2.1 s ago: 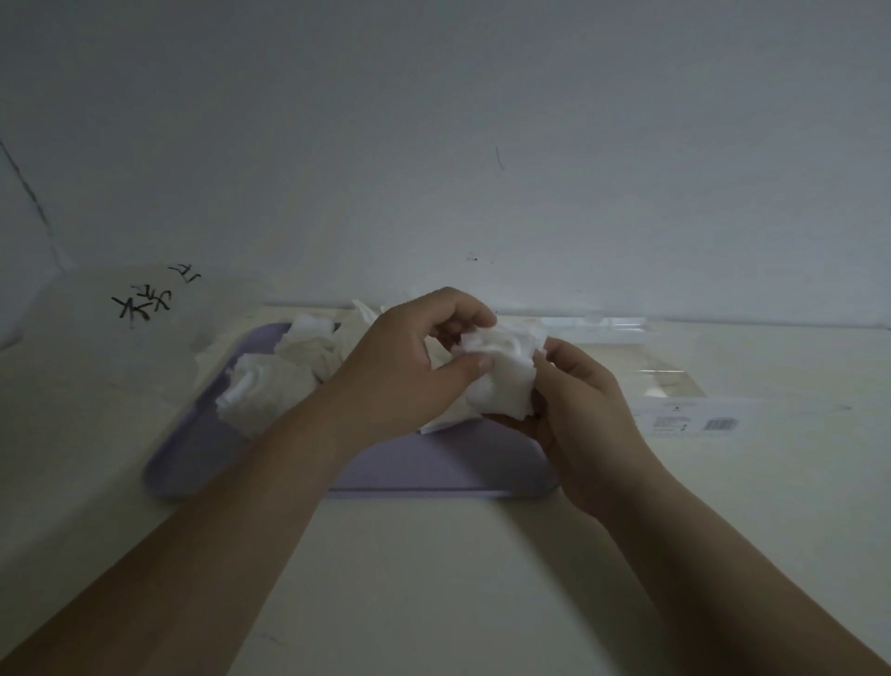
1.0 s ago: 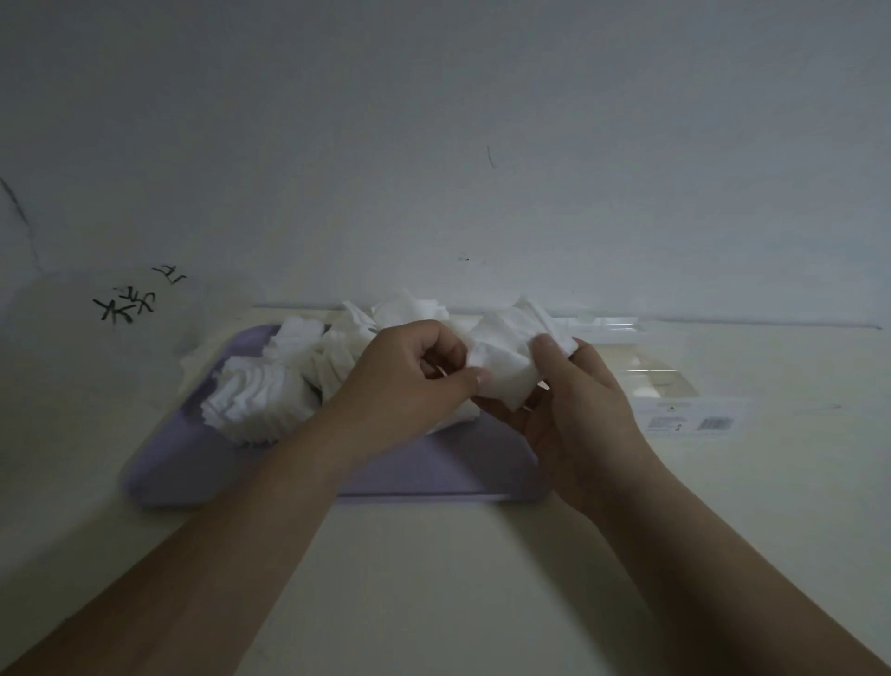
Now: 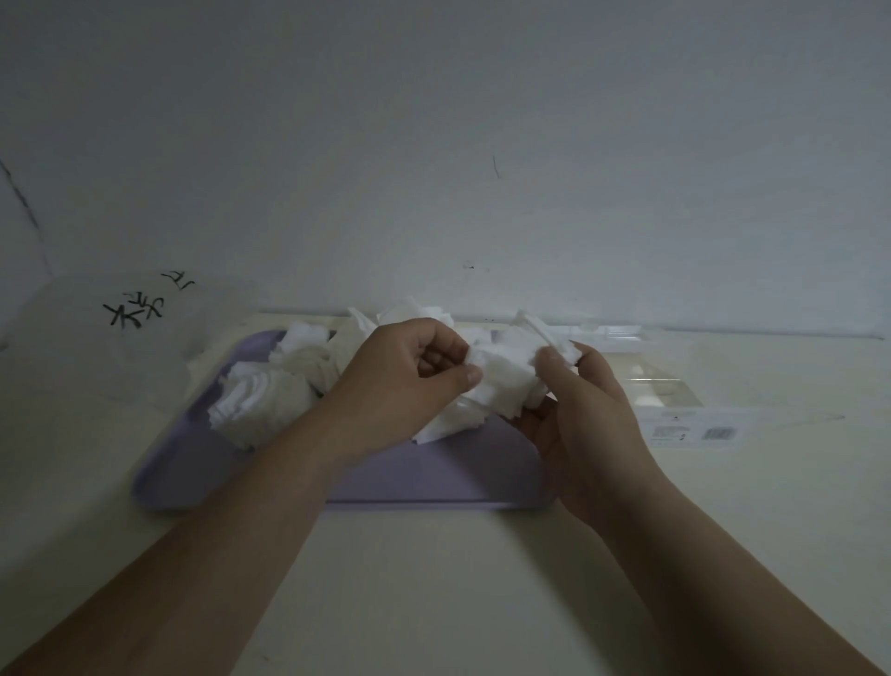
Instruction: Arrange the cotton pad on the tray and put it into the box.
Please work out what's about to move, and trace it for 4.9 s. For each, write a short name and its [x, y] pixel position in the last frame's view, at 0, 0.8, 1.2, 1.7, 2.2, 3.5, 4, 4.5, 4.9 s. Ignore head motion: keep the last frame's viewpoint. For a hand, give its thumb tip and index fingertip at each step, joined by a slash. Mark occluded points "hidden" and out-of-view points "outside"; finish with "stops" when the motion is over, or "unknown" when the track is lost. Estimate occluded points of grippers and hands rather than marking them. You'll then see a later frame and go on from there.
stack of white cotton pads: [511, 368] [493, 378] [478, 419] [478, 416] [567, 351] hidden [615, 381] stops
thick stack of white cotton pads: hidden hidden hidden hidden hidden hidden [458, 428] [470, 426] [471, 378]
left hand: [477, 375]/[469, 361] [483, 407]/[475, 340] [483, 460]/[478, 426] [481, 442]/[494, 415] [548, 349]/[542, 332] [522, 355]/[536, 342] [436, 394]/[413, 372] [431, 392]/[413, 387] [448, 398]/[436, 368]
right hand: [540, 357]/[529, 346] [485, 414]/[488, 366] [481, 404]/[487, 360] [495, 388]/[481, 365] [561, 345]/[563, 307] [625, 311]/[622, 305] [458, 400]/[465, 380] [467, 421]/[486, 410] [503, 371]/[491, 357]

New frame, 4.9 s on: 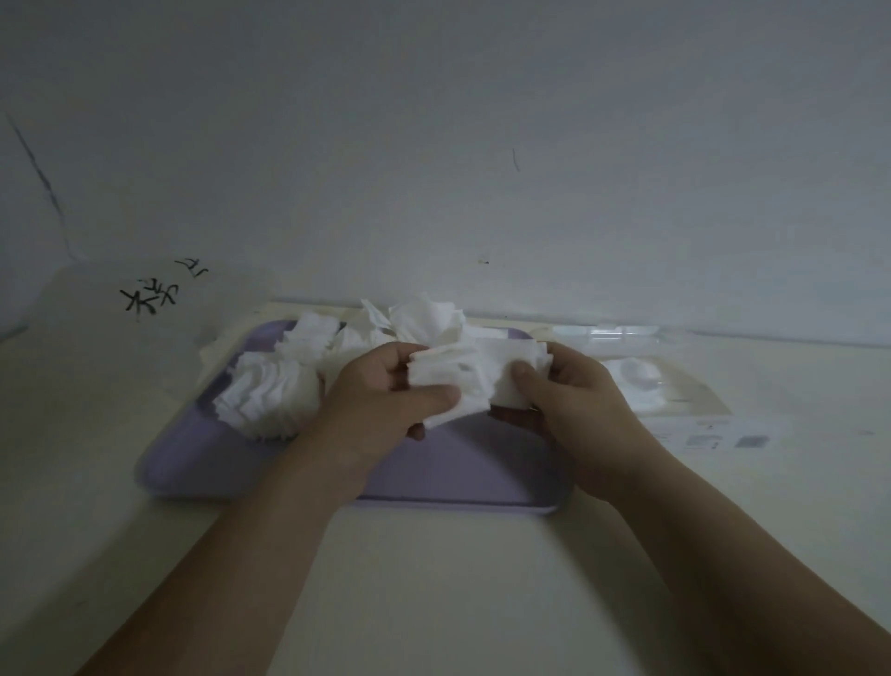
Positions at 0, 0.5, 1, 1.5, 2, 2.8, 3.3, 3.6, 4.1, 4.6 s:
thick stack of white cotton pads: [480, 376] [479, 390] [480, 394] [484, 382] [484, 373] [473, 406] [468, 411] [473, 414] [477, 386] [559, 344]
left hand: [456, 396]/[445, 365] [452, 415]/[462, 382] [454, 427]/[461, 406] [466, 388]/[464, 379] [461, 375]/[458, 376] [464, 411]/[466, 371] [459, 425]/[459, 379] [468, 438]/[472, 392] [455, 417]/[467, 372] [490, 352]/[460, 326]
right hand: [514, 370]/[502, 356] [502, 374]/[502, 359] [511, 363]/[498, 361] [510, 364]/[484, 358] [502, 369]/[486, 351] [492, 388]/[474, 381] [468, 429]/[469, 365] [479, 441]/[472, 368] [480, 411]/[483, 371] [551, 360]/[577, 341]

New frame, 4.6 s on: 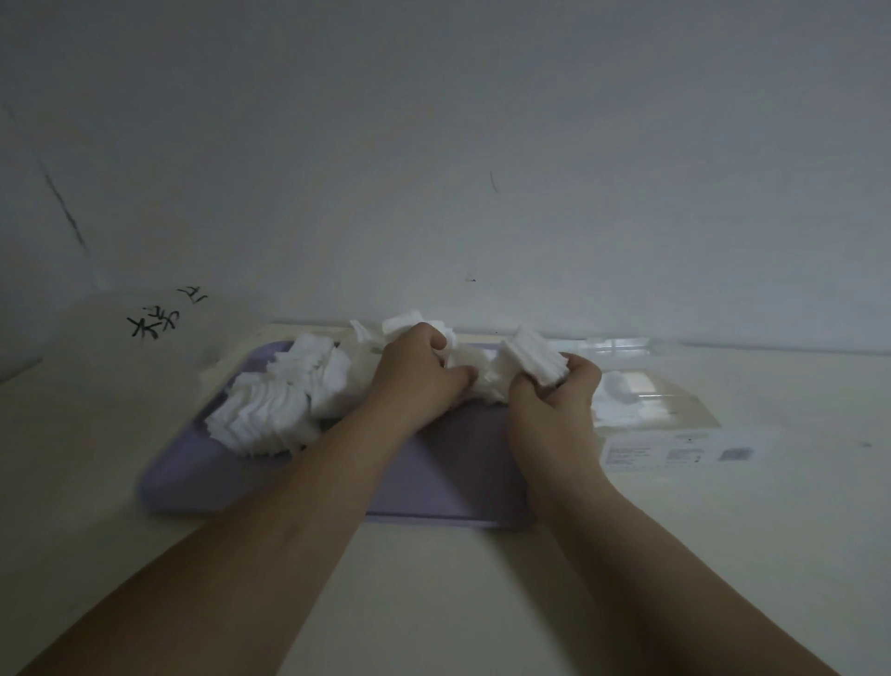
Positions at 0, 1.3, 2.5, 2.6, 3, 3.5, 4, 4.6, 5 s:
thick stack of white cotton pads: [535, 358] [500, 373] [483, 376] [476, 377] [461, 401] [455, 420] [456, 416] [463, 396] [486, 384]
left hand: [474, 367]/[446, 342] [428, 351]/[434, 335] [454, 386]/[445, 392] [453, 385]/[439, 392] [450, 436]/[441, 367] [464, 460]/[471, 396] [466, 448]/[465, 396] [394, 389]/[387, 365] [422, 399]/[402, 412]
right hand: [527, 373]/[552, 355] [502, 365]/[504, 354] [496, 368]/[484, 366] [493, 360]/[479, 366] [454, 429]/[464, 393] [472, 384]/[459, 378] [463, 431]/[457, 373] [460, 393]/[480, 362] [486, 378]/[506, 347]

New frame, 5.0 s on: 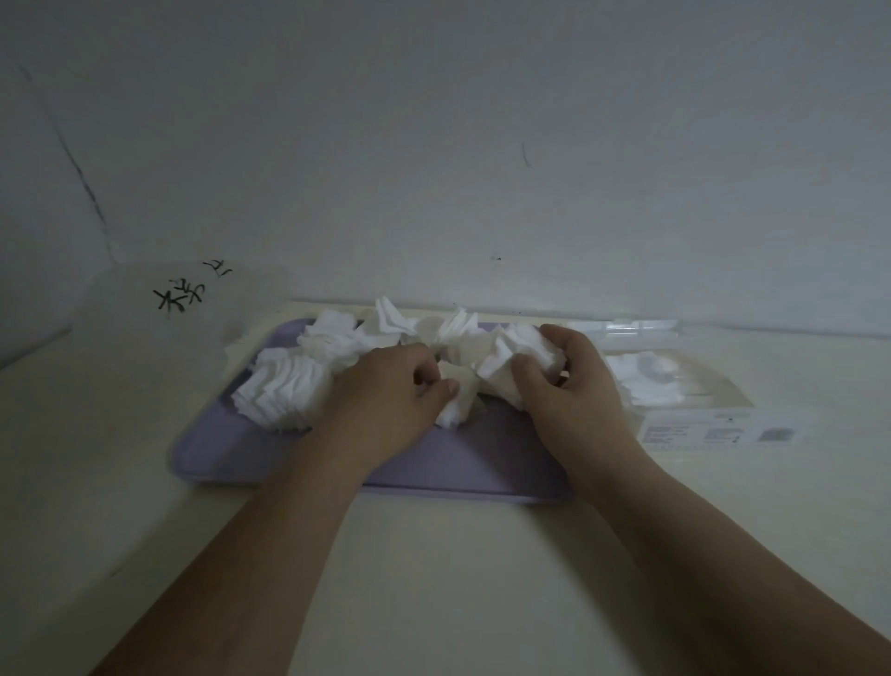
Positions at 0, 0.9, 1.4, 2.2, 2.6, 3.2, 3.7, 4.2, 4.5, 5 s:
thick stack of white cotton pads: [519, 362] [503, 356] [498, 368] [485, 372] [490, 357] [492, 383] [499, 390] [507, 366] [505, 362] [500, 355]
left hand: [453, 377]/[432, 389] [460, 372]/[474, 351] [455, 388]/[470, 371] [464, 369]/[459, 353] [455, 362]/[450, 349] [467, 392]/[471, 368] [481, 388]/[458, 371] [474, 369]/[464, 364] [466, 362]/[465, 350] [461, 355]/[467, 350]
right hand: [520, 356]/[539, 325] [516, 359]/[541, 330] [506, 361]/[541, 324] [498, 360]/[499, 335] [526, 338]/[519, 332] [529, 363]/[511, 352] [510, 358]/[513, 361] [533, 343]/[514, 347] [520, 344]/[517, 344] [528, 343]/[527, 336]

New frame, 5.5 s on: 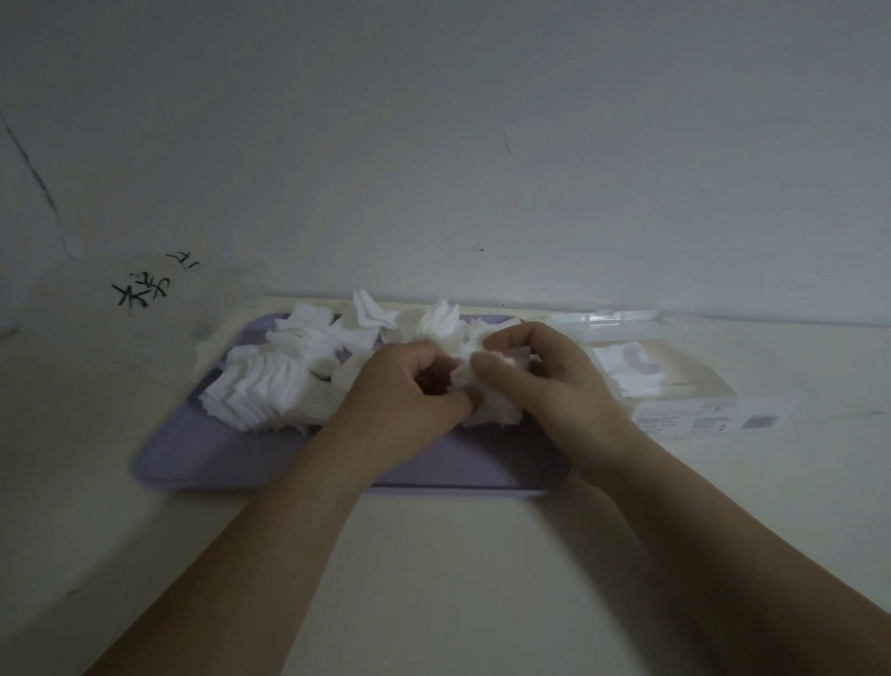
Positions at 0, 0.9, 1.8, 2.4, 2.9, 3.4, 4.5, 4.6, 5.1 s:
thick stack of white cotton pads: [487, 385] [478, 395] [498, 343] [707, 315] [703, 348] [699, 349] [644, 355] [641, 354] [621, 357]
left hand: [472, 395]/[458, 396] [488, 437]/[479, 351] [502, 379]/[490, 327] [619, 327]/[645, 330] [635, 366]/[648, 354] [616, 377]/[656, 381] [614, 361]/[604, 341] [606, 363]/[606, 348] [600, 341]/[608, 326]
right hand: [473, 370]/[489, 354] [496, 370]/[486, 327] [499, 380]/[500, 312] [698, 303]/[719, 312] [682, 343]/[715, 354] [683, 353]/[709, 360] [632, 375]/[654, 334] [627, 378]/[645, 315] [620, 363]/[612, 331]

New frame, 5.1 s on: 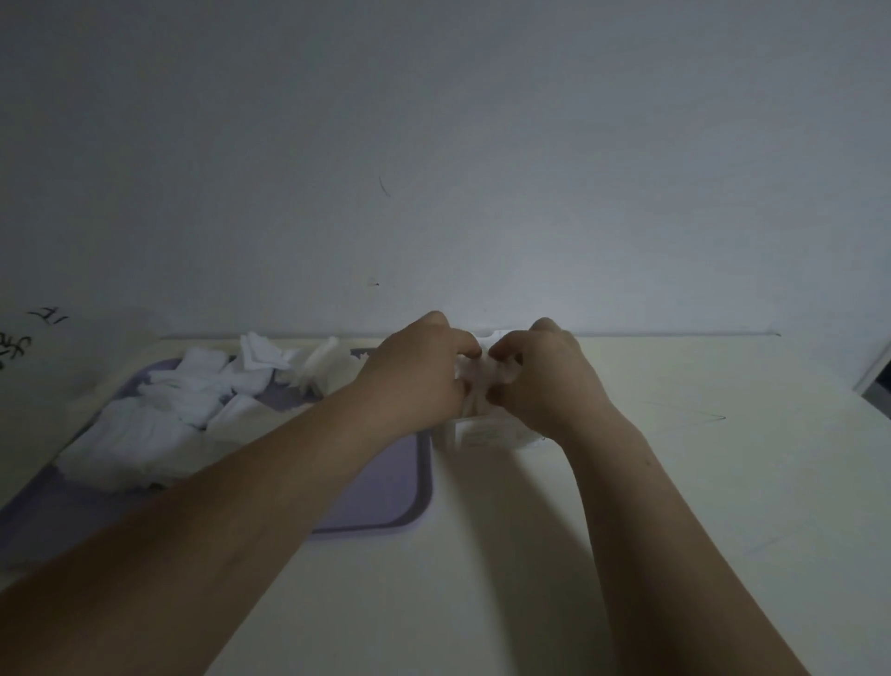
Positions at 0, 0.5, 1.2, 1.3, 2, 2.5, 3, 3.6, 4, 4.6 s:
small bunch of white cotton pads: hidden hidden hidden hidden [240, 432] [280, 434] [306, 420] [299, 397] [316, 418] [327, 415]
left hand: [470, 371]/[480, 355] [460, 373]/[470, 383] [422, 361]/[444, 357] [418, 365]/[441, 356] [214, 469]/[190, 434] [266, 466]/[302, 406] [301, 432]/[313, 405] [256, 409]/[271, 383] [300, 431]/[313, 398] [301, 423]/[304, 408]
right hand: [495, 389]/[490, 358] [496, 385]/[475, 364] [544, 356]/[520, 304] [532, 351]/[503, 300] [329, 470]/[321, 422] [340, 477]/[325, 425] [357, 434]/[345, 417] [374, 412]/[372, 382] [349, 404]/[330, 404] [345, 405]/[324, 408]

